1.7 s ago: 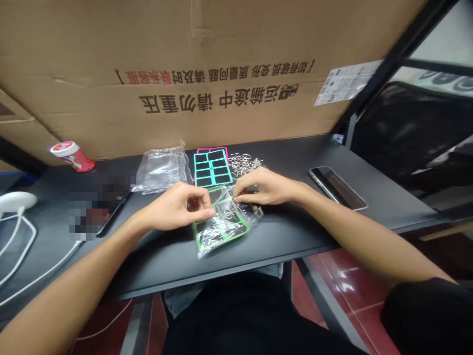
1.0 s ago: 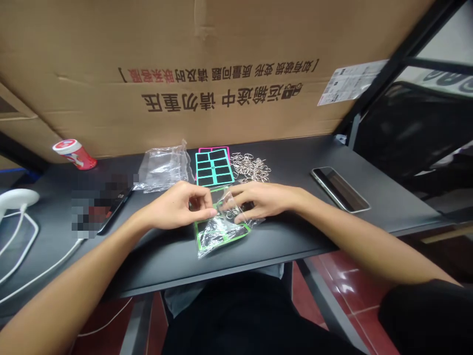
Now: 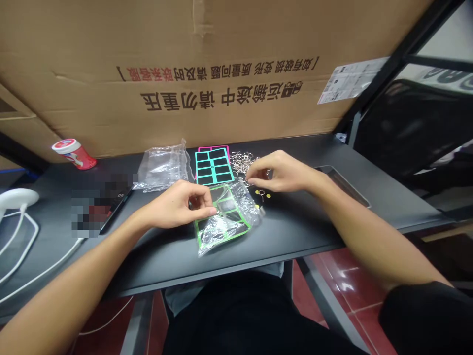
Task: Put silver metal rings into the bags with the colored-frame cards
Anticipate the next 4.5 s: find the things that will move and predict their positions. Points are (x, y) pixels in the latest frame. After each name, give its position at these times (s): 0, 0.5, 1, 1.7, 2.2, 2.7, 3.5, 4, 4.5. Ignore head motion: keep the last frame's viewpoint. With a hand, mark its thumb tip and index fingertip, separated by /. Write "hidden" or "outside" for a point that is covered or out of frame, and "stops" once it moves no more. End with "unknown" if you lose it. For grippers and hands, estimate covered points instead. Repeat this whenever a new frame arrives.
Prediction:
right hand: (251, 183)/(249, 185) (246, 189)/(245, 188) (234, 212)/(227, 213) (245, 170)/(244, 171) (235, 201)/(238, 199) (250, 185)/(247, 186) (236, 209)/(227, 205) (238, 203)/(238, 208) (250, 167)/(247, 167)

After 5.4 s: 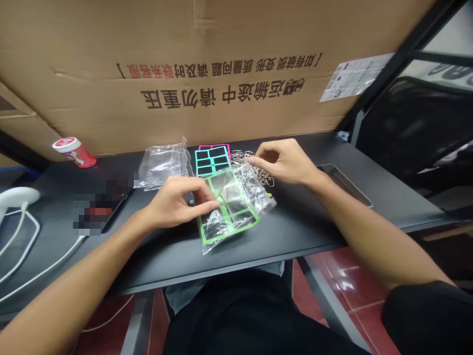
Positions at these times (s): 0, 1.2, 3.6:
green-framed card with black panels: (225, 207) (211, 161) (209, 164)
clear plastic bag: (233, 206) (213, 158) (170, 171)
red gum bottle with white lid: (75, 153) (75, 153) (85, 165)
left hand: (218, 205)/(210, 207) (202, 168)/(199, 168) (71, 146)/(90, 155)
right hand: (248, 162)/(257, 166) (236, 171)/(238, 179) (267, 178)/(277, 189)

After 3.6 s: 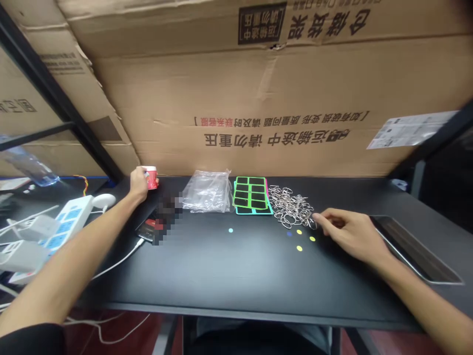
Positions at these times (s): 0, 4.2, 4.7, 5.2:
left hand: (145, 163)/(154, 171) (168, 162)/(163, 159) (206, 262)/(234, 217) (167, 170)/(174, 153)

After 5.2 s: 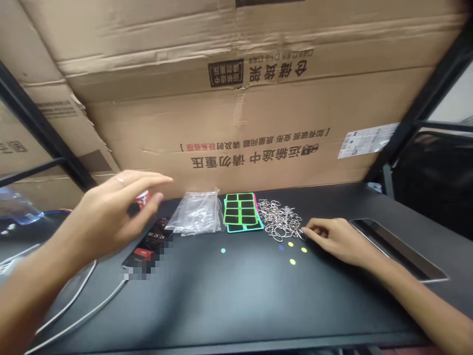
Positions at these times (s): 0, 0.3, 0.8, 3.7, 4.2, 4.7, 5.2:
green-framed card with black panels: (241, 209) (241, 209) (241, 209) (241, 209) (240, 208) (240, 189) (252, 212)
clear plastic bag: (197, 212) (197, 212) (197, 212) (197, 212) (203, 211) (200, 209) (213, 214)
left hand: (155, 198)/(162, 180) (147, 194)/(140, 176) (148, 198)/(143, 186) (193, 205)/(189, 205) (206, 215)/(200, 210) (199, 208)/(197, 208) (210, 212)/(208, 215)
right hand: (301, 230)/(309, 239) (302, 230)/(309, 240) (304, 231)/(309, 239) (260, 203)/(261, 195) (242, 214)/(243, 191) (250, 188)/(251, 171) (264, 205)/(264, 203)

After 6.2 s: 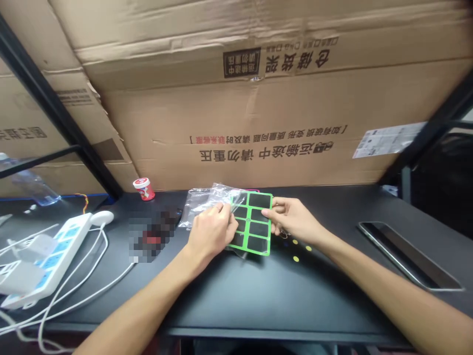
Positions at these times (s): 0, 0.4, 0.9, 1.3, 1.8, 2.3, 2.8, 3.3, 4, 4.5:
green-framed card with black panels: (251, 223) (246, 230) (252, 262) (255, 289) (256, 288) (254, 288) (255, 285) (256, 279) (259, 288) (257, 274)
clear plastic bag: (226, 216) (231, 222) (259, 260) (265, 291) (262, 281) (260, 283) (259, 280) (260, 275) (260, 283) (259, 270)
silver metal ring: hidden hidden hidden hidden hidden hidden hidden (274, 214) (257, 279) (259, 268)
left hand: (228, 216)/(226, 220) (239, 224)/(235, 233) (259, 254)/(263, 241) (255, 257)/(263, 248) (254, 253)/(250, 250) (252, 249)/(255, 247) (249, 246)/(246, 248) (248, 242)/(246, 245) (246, 244)/(251, 242) (245, 241)/(240, 244)
right hand: (258, 217)/(268, 219) (254, 222)/(258, 221) (252, 243)/(263, 235) (256, 257)/(258, 241) (287, 213)/(283, 206) (286, 221)/(282, 220) (288, 199)/(289, 203) (274, 217)/(274, 216) (285, 232)/(279, 225) (282, 228)/(281, 231)

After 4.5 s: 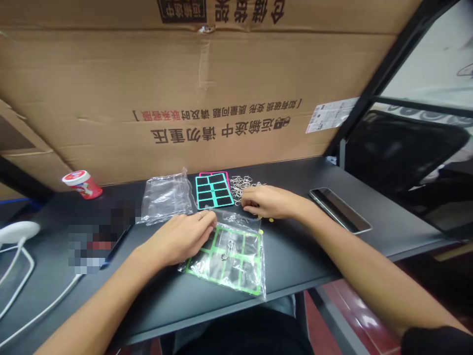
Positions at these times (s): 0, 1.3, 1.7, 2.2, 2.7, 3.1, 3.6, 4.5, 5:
silver metal ring: hidden hidden hidden hidden hidden (243, 205) (240, 200) (222, 239) (221, 239)
right hand: (248, 208)/(247, 210) (250, 208)/(244, 208) (254, 209)/(246, 210) (253, 212)/(246, 211) (247, 213)/(248, 214) (248, 211)/(249, 214) (242, 195)/(241, 192) (246, 213)/(242, 216) (233, 206)/(235, 205)

